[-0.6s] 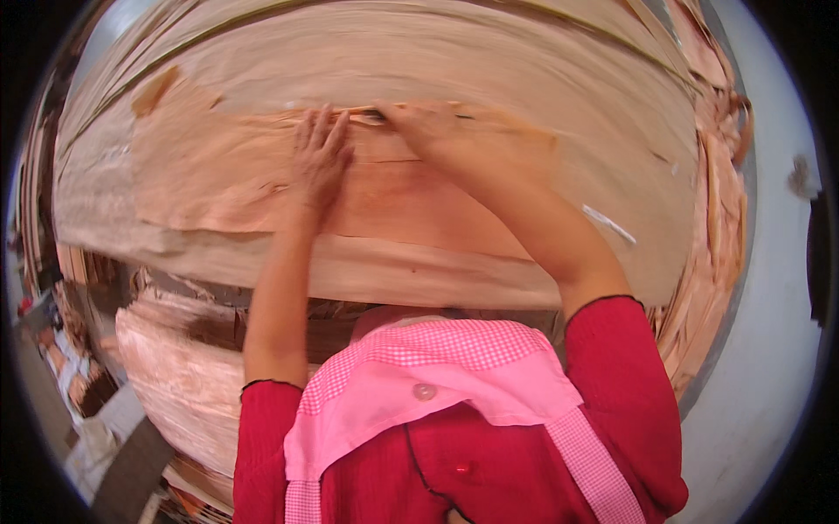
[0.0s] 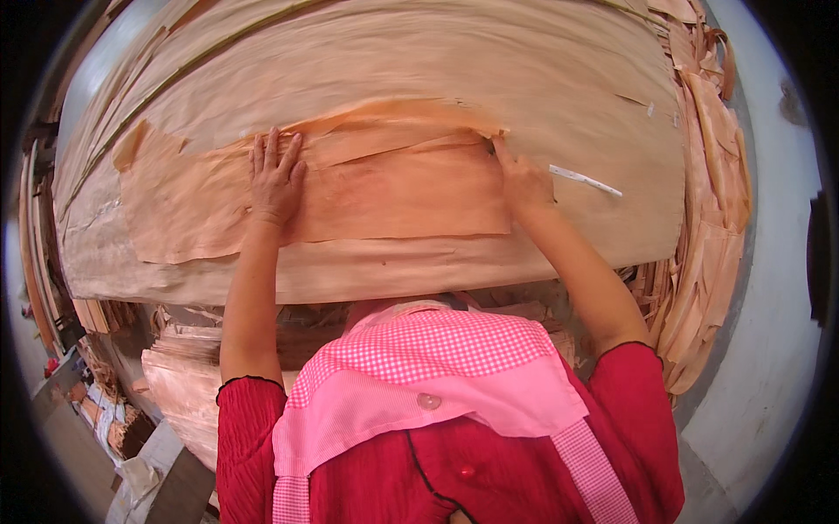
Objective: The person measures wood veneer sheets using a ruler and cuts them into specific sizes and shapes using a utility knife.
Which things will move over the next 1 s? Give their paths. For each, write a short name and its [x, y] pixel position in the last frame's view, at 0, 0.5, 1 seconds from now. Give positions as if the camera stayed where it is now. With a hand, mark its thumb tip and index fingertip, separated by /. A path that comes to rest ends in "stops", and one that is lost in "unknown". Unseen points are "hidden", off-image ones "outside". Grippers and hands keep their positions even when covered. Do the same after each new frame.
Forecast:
dark utility knife: [492, 145] [528, 153] [590, 240]
orange-brown wood veneer sheet: [321, 190] [318, 182] [273, 202]
left hand: [303, 161]/[301, 135] [306, 161]/[301, 133] [293, 237]/[288, 220]
right hand: [505, 163]/[494, 133] [510, 158]/[518, 148] [534, 222]/[549, 226]

